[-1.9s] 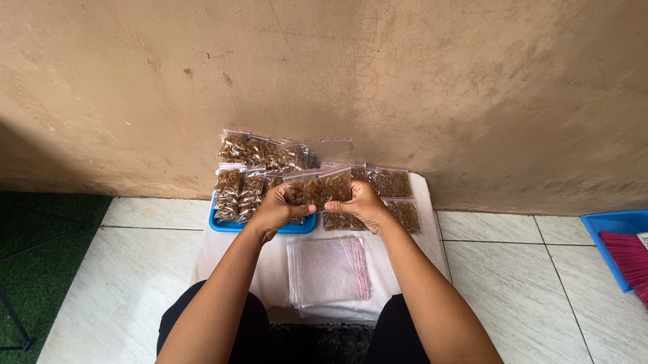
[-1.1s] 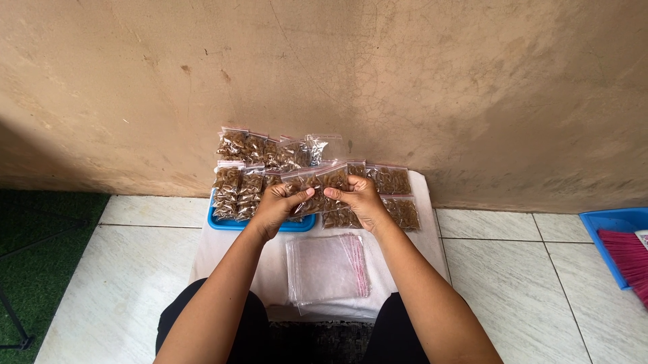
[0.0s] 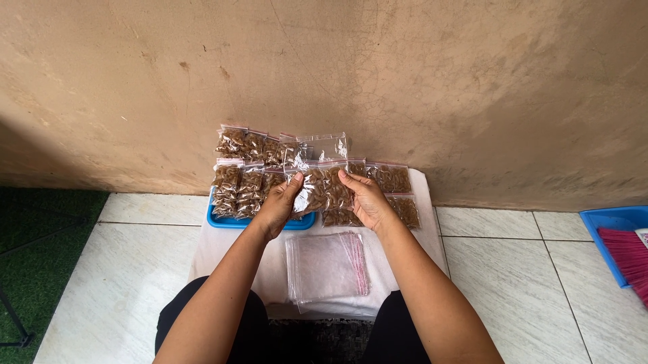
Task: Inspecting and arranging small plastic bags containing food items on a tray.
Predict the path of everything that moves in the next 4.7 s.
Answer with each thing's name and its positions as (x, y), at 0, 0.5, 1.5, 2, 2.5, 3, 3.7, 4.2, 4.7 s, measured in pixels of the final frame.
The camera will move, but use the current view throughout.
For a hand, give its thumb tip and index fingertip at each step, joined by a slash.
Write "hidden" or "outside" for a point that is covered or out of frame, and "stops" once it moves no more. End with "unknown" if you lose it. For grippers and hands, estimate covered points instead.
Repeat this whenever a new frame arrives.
clear zip bag of brown snacks: (318, 184) (316, 183) (323, 189) (324, 192) (324, 194) (323, 191) (325, 191) (327, 193) (333, 202)
left hand: (294, 178)/(303, 184) (290, 178)/(300, 187) (301, 184)/(311, 189) (301, 187)/(307, 195) (317, 205)/(317, 195) (311, 190)/(312, 194) (308, 184)/(310, 191) (305, 189)/(310, 193) (303, 180)/(311, 181)
right hand: (342, 173)/(337, 173) (332, 197)/(333, 182) (342, 177)/(338, 171) (346, 178)/(341, 173) (333, 196)/(331, 187) (340, 186)/(336, 187) (350, 177)/(347, 175) (352, 180)/(349, 175) (356, 180)/(350, 172)

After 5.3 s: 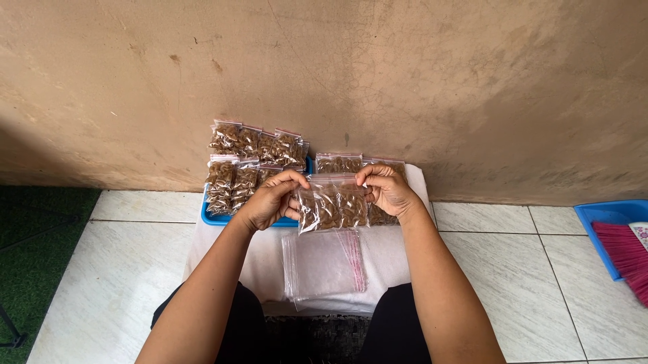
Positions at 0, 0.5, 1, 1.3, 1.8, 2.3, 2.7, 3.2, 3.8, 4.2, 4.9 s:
clear zip bag of brown snacks: (332, 203) (327, 204) (322, 196) (323, 194) (331, 181) (309, 184) (303, 184) (313, 190) stops
left hand: (295, 181)/(303, 185) (299, 185)/(300, 189) (306, 193)/(293, 187) (304, 193)/(292, 185) (297, 174)/(293, 166) (310, 178)/(312, 173) (297, 181)/(305, 183) (301, 185)/(305, 189) (313, 197)/(308, 192) (310, 191)/(307, 190) (307, 184)/(305, 187)
right hand: (364, 178)/(361, 179) (359, 178)/(359, 181) (346, 179)/(349, 161) (332, 191)/(327, 179) (341, 187)/(339, 178) (315, 218)/(310, 175) (332, 177)/(340, 151) (325, 196)/(326, 185) (324, 193)/(325, 188) (323, 199)/(326, 189) (330, 187)/(329, 185)

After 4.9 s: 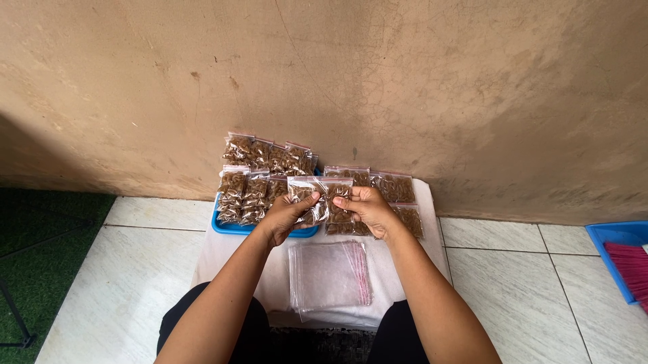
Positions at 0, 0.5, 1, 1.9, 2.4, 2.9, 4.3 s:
clear zip bag of brown snacks: (320, 200) (323, 202) (322, 201) (322, 201) (322, 199) (320, 201) (358, 178)
left hand: (316, 196)/(314, 198) (318, 197)/(316, 201) (317, 189)/(314, 202) (316, 210)/(315, 205) (314, 216)/(316, 202) (312, 200)/(315, 200) (340, 168)/(341, 175)
right hand: (338, 199)/(337, 197) (343, 199)/(341, 195) (339, 206)/(337, 200) (340, 210)/(339, 201) (338, 212)/(337, 199) (340, 202)/(338, 199) (377, 175)/(376, 171)

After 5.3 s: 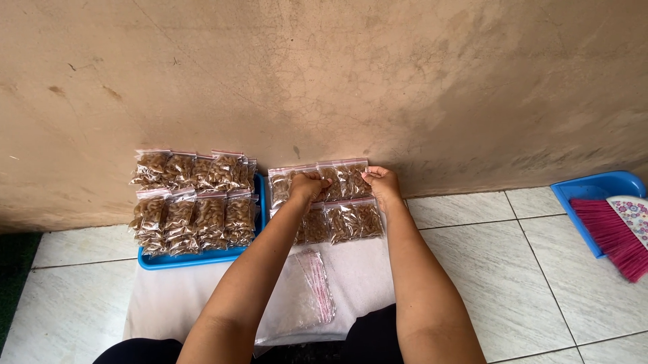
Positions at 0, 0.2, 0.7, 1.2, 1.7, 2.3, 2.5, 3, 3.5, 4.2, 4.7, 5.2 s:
empty clear zip bag: hidden hidden hidden hidden hidden hidden hidden (282, 290) (264, 285) (237, 221) (230, 204) (245, 206)
left hand: (326, 184)/(323, 181) (323, 179)/(322, 176) (321, 175)/(324, 177) (312, 180)/(313, 178) (272, 227)/(277, 220) (238, 242)/(246, 232) (236, 244)/(245, 235) (235, 262)/(242, 252) (227, 279)/(225, 258) (210, 212)/(213, 215) (207, 215)/(214, 212) (195, 204)/(197, 168)
right hand: (363, 174)/(366, 168) (362, 175)/(366, 168) (369, 180)/(378, 165) (378, 179)/(380, 166) (329, 197)/(332, 180) (326, 206)/(326, 188) (327, 227)/(322, 220) (296, 299)/(298, 269) (282, 286)/(280, 282) (265, 205)/(274, 191) (269, 193)/(265, 188) (275, 195)/(281, 176)

